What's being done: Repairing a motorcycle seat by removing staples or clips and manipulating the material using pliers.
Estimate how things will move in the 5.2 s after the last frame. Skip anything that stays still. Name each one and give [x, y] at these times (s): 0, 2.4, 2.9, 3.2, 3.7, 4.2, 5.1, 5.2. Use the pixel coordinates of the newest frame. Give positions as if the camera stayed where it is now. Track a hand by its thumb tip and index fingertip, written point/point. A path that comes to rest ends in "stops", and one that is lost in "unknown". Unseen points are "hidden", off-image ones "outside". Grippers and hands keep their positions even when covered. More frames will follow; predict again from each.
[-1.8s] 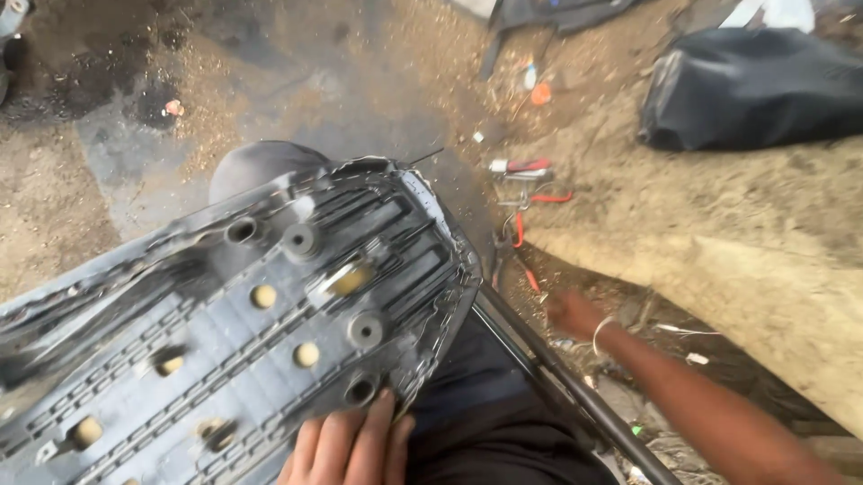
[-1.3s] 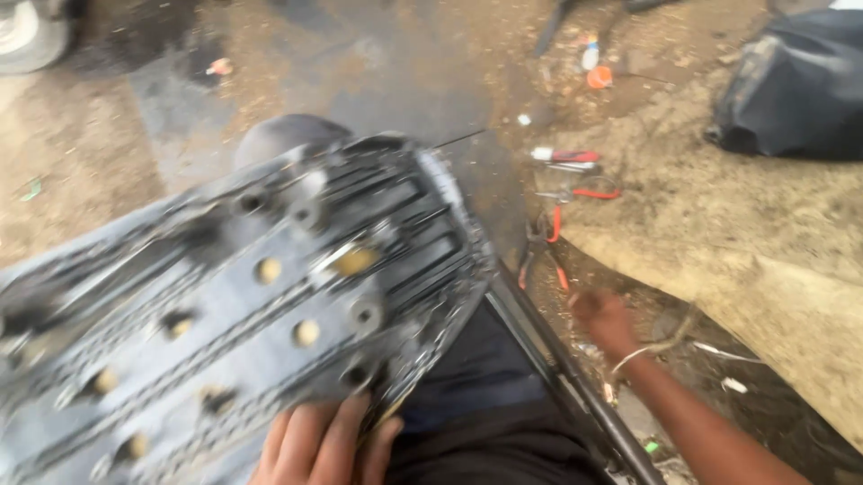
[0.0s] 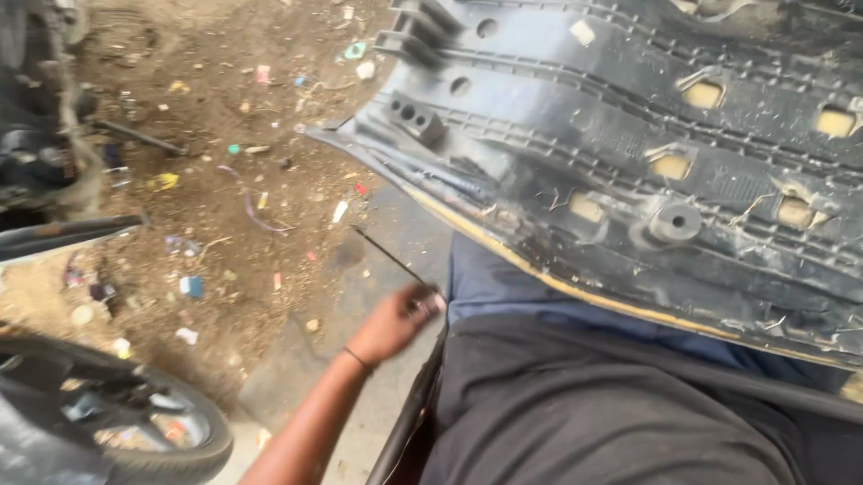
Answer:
orange-handled pliers: hidden [775, 418] outside outside outside outside outside outside

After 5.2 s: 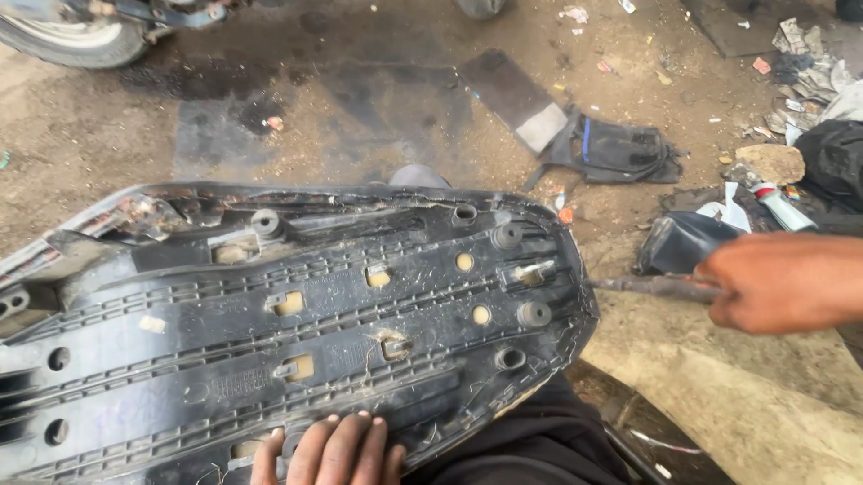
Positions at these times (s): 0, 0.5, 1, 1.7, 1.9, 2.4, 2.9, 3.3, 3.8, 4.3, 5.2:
black motorcycle seat: [276, 334] [277, 332] [279, 319] [298, 331] [292, 335] [294, 335] [289, 345] [292, 325] [280, 321] [269, 321] [461, 238]
orange-handled pliers: [670, 287] [604, 290] [604, 286] [694, 355] [697, 360] [690, 347] [631, 349] [665, 364] [657, 395] [724, 365] [605, 392]
left hand: [396, 450]/[376, 430] [405, 451]/[385, 433] [401, 445]/[384, 428] [351, 460]/[346, 445] [340, 467]/[333, 454] [351, 482]/[345, 461] outside [368, 483]/[369, 467] [274, 465]/[275, 449] [271, 433]/[258, 411] [546, 327]/[551, 311]
right hand: [725, 318]/[729, 309] [669, 313]/[689, 307] [668, 327]/[690, 321] [692, 400]/[702, 393] [739, 412]/[713, 384] [772, 384]/[746, 377] [695, 380]/[711, 369] [706, 413]/[724, 389] [653, 450]/[659, 449] [664, 385]/[657, 388] [600, 443]/[575, 416]

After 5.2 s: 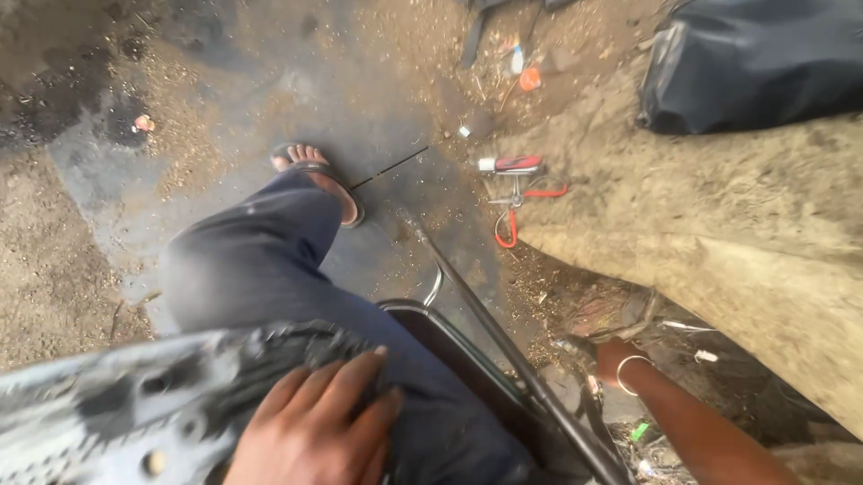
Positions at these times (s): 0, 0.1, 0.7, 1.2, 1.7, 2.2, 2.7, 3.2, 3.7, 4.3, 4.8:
black motorcycle seat: [135, 418] [191, 363] [162, 386] [133, 410] [102, 435] outside outside outside outside outside outside
orange-handled pliers: [580, 350] [563, 310] [532, 305] [532, 305] [532, 305] hidden hidden hidden hidden hidden hidden
red-handled scissors: [518, 205] [518, 205] [495, 233] [478, 218] [507, 251] outside [518, 434] [523, 424] outside outside outside
left hand: [378, 436]/[389, 396] [377, 403]/[376, 388] unknown
right hand: [607, 369]/[576, 341] [589, 354]/[573, 323] [494, 259]/[516, 227] [503, 246]/[511, 230] [502, 257]/[517, 238] [502, 448]/[497, 342] [502, 395]/[531, 359] [506, 392]/[529, 349] [534, 454]/[520, 374] [613, 447]/[541, 394] [538, 450]/[527, 393]

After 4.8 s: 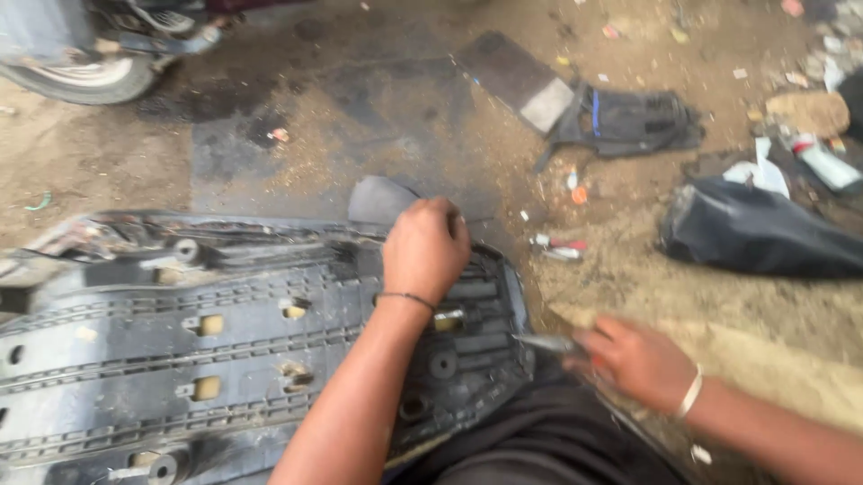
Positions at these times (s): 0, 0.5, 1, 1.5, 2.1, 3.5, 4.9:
red-handled scissors: [573, 350] [584, 353] [577, 351] [618, 329] [582, 358] [581, 305] [621, 328]
right hand: [572, 370]/[570, 332] [569, 375]/[575, 338] [557, 367]/[568, 357] [605, 350]/[611, 308] [579, 385]/[586, 343] [600, 318]/[581, 275] [584, 321]/[587, 306]

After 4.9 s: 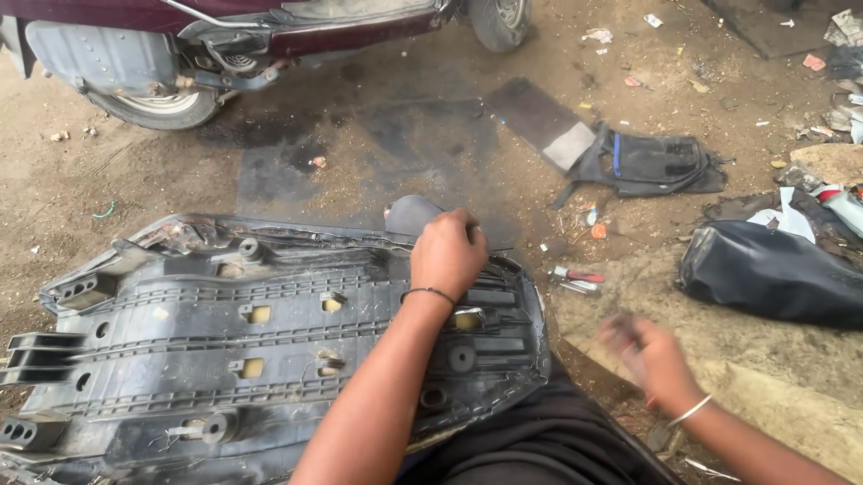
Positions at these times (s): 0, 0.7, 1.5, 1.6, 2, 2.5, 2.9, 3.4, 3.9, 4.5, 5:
black motorcycle seat: [270, 344] [274, 344] [275, 333] [273, 336] [270, 344] [268, 339] [277, 337] [284, 338] [285, 337] [282, 340] [283, 329]
red-handled scissors: [634, 357] [589, 285] [580, 298] [582, 303] [604, 291] [585, 282] [608, 325] [624, 287] [592, 284] [577, 283] [565, 312]
left hand: [474, 228]/[473, 226] [477, 233]/[473, 233] [468, 214]/[465, 200] [460, 212]/[457, 197] [463, 215]/[454, 196] [463, 215]/[457, 200] [460, 211]/[454, 196] [469, 215]/[464, 205] [485, 230]/[484, 228] stops
right hand: [598, 347]/[601, 333] [618, 285]/[596, 262] [591, 323]/[602, 305] [598, 320]/[608, 311] [621, 309]/[610, 272] [608, 289]/[596, 266] [578, 327]/[578, 330] [617, 309]/[621, 270] [601, 300]/[592, 267] [593, 286]/[595, 274] [553, 321]/[553, 307]

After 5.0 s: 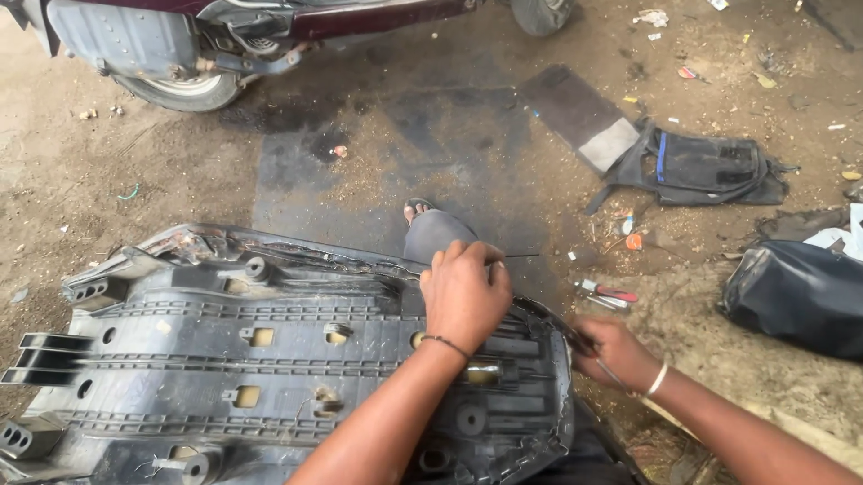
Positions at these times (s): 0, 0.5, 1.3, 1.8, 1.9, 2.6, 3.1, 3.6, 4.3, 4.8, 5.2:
black motorcycle seat: [276, 364] [278, 360] [289, 341] [317, 308] [324, 299] [361, 303] [338, 304] [331, 325] [327, 311] stops
red-handled scissors: [583, 345] [628, 362] [611, 380] [637, 373] [642, 371] [681, 361] [646, 395] [630, 401] [639, 411] [640, 389] [633, 430]
left hand: [497, 268]/[498, 260] [547, 337]/[532, 310] [578, 361]/[569, 324] [613, 386]/[606, 359] [616, 393]/[608, 370] [640, 431]/[639, 423] [605, 417]/[601, 389] [524, 279]/[527, 264] [576, 359]/[583, 334] [572, 354]/[574, 334] [567, 352]/[570, 331]
right hand: [569, 354]/[569, 338] [597, 370]/[605, 344] [584, 377]/[594, 352] [610, 381]/[616, 368] [617, 382]/[623, 367] [640, 378]/[651, 365] [618, 387]/[622, 366] [615, 404]/[618, 371] [649, 438]/[649, 400] [636, 406]/[643, 391] [613, 444]/[619, 412]

